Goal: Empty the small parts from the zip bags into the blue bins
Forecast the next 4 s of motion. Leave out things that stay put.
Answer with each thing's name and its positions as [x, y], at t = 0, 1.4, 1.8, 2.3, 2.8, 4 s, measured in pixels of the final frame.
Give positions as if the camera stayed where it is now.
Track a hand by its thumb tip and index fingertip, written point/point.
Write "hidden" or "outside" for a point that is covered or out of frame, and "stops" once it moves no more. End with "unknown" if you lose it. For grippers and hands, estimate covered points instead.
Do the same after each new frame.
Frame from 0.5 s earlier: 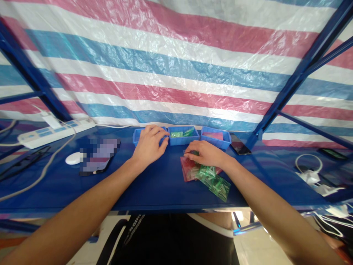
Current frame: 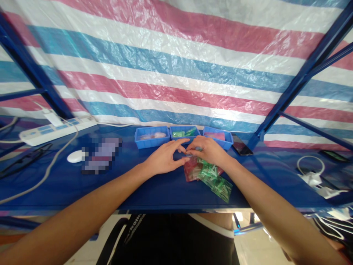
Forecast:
small clear zip bag of parts: [186, 155] [185, 146] [186, 143] [185, 144] [185, 141] [177, 141]
left hand: [188, 160]/[190, 141] [184, 149]/[187, 136] [184, 148]/[186, 137] [184, 148]/[186, 138] [183, 145]/[182, 143] [182, 144]/[180, 135]
right hand: [188, 153]/[187, 153] [187, 149]/[186, 142] [188, 148]/[187, 139] [187, 149]/[186, 140] [192, 141]/[190, 138] [195, 152]/[192, 151]

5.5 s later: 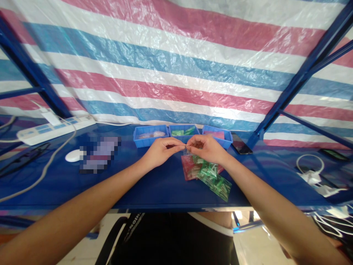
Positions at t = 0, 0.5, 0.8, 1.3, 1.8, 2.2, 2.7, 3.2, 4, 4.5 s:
left hand: [185, 148]/[186, 148] [183, 143]/[184, 142] [186, 150]/[185, 146] [186, 151]/[186, 149] [184, 147]/[184, 146] [184, 148]/[185, 145] [183, 147]/[184, 147] [184, 147]/[183, 147] [184, 147]/[186, 158] [185, 149]/[182, 160]

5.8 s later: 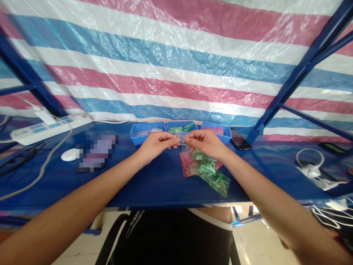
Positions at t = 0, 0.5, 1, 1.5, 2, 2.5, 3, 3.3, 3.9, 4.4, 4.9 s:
small clear zip bag of parts: [182, 141] [183, 143] [182, 143] [175, 133] [149, 121] hidden hidden hidden hidden hidden hidden
small clear zip bag of parts: hidden hidden hidden [186, 148] [186, 148] [186, 148] [186, 148] [182, 147] [177, 142] [181, 142] [186, 133]
left hand: [180, 141]/[179, 142] [182, 143]/[181, 146] [181, 142]/[181, 147] [177, 136]/[176, 133] [154, 122]/[148, 113] [169, 133]/[170, 130] [185, 156]/[190, 152] [178, 147]/[184, 143] [178, 140]/[177, 133] [180, 145]/[180, 135] [182, 142]/[182, 138]
right hand: [184, 141]/[186, 144] [184, 142]/[186, 145] [185, 142]/[187, 147] [186, 139]/[187, 140] [185, 140]/[189, 141] [186, 139]/[189, 138] [192, 137]/[190, 135] [191, 138]/[189, 137] [189, 146]/[186, 146] [183, 145]/[185, 146] [189, 133]/[192, 135]

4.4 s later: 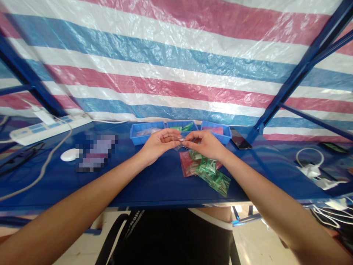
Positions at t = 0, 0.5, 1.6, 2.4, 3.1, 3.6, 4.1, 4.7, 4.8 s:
small clear zip bag of parts: [181, 141] [186, 132] [185, 134] [182, 140] [181, 138] hidden hidden hidden hidden
left hand: [180, 144]/[180, 135] [182, 142]/[181, 138] [181, 142]/[180, 137] [182, 142]/[182, 138] [180, 141]/[180, 136] [154, 128]/[159, 123] [181, 154]/[188, 149] [178, 153]/[183, 144] [178, 153]/[182, 145]
right hand: [183, 144]/[185, 145] [189, 133]/[192, 134] [189, 135]/[191, 134] [185, 140]/[186, 134] [185, 141]/[184, 137] [189, 140]/[187, 139] [191, 136]/[194, 141] [188, 138]/[192, 143] [188, 138]/[191, 143]

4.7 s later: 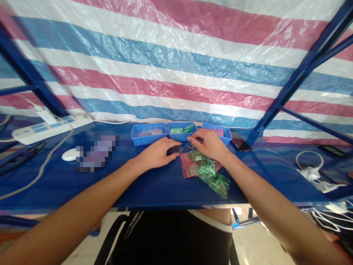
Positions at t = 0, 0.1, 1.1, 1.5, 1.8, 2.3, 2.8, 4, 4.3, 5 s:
small clear zip bag of parts: [178, 149] [177, 149] [182, 139] [182, 140] [181, 140] [181, 142] [182, 139] [182, 140] [182, 139] [158, 132]
left hand: [178, 154]/[184, 145] [178, 154]/[183, 146] [183, 146]/[182, 134] [181, 141]/[179, 129] [182, 143]/[180, 130] [183, 145]/[179, 135] [182, 146]/[182, 133] [181, 143]/[179, 133] [181, 144]/[179, 135] [154, 132]/[159, 132]
right hand: [189, 139]/[192, 145] [189, 140]/[192, 145] [184, 144]/[185, 135] [184, 145]/[184, 139] [183, 145]/[184, 144] [182, 149]/[182, 143] [184, 143]/[185, 137] [183, 145]/[183, 139] [184, 145]/[183, 139] [189, 139]/[192, 144]

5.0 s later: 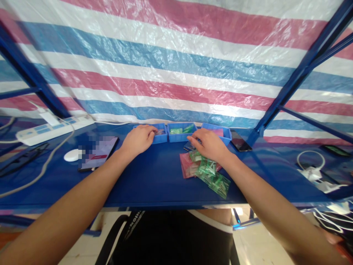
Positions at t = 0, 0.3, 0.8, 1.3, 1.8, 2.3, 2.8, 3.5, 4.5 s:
small clear zip bag of parts: [188, 147] hidden hidden hidden [182, 142] [182, 141] [182, 143] stops
left hand: [154, 133]/[159, 132] [158, 132]/[161, 134] [178, 148]/[182, 149] [179, 146]/[181, 140] [181, 146]/[180, 144] [181, 147]/[182, 145] [181, 146]/[183, 146] [182, 148]/[184, 148] [183, 149]/[183, 143]
right hand: [189, 139]/[191, 144] [183, 148]/[192, 157] [184, 148]/[191, 157] [186, 140]/[186, 148] [185, 143]/[186, 138] [184, 147]/[186, 136] [184, 146]/[184, 137] [183, 146]/[183, 136] [184, 143]/[184, 137]

